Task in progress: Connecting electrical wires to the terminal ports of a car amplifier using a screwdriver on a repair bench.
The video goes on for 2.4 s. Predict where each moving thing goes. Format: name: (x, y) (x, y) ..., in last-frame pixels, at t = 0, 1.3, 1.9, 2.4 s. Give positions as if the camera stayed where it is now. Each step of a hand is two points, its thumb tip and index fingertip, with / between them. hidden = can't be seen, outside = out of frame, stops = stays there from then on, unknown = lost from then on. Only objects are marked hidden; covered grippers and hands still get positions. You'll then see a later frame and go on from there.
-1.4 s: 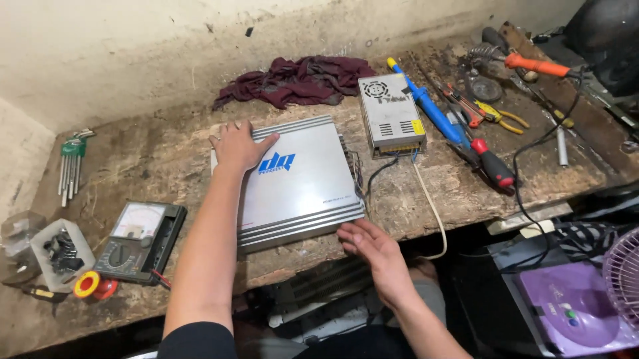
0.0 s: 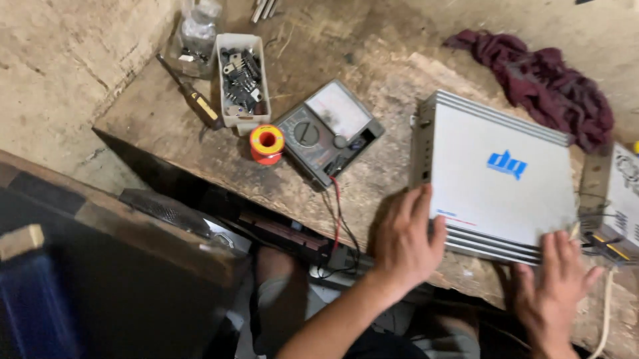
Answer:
silver car amplifier with blue logo: (497, 177) (508, 192) stops
small yellow and black screwdriver: (197, 101) (197, 101) (202, 102) (201, 123)
left hand: (445, 215)/(431, 187) (312, 143)/(323, 144) (207, 122)/(214, 98) (202, 133)/(183, 122)
right hand: (520, 267)/(550, 237) (529, 270)/(559, 241) (564, 273)/(582, 247) (559, 270)/(570, 246)

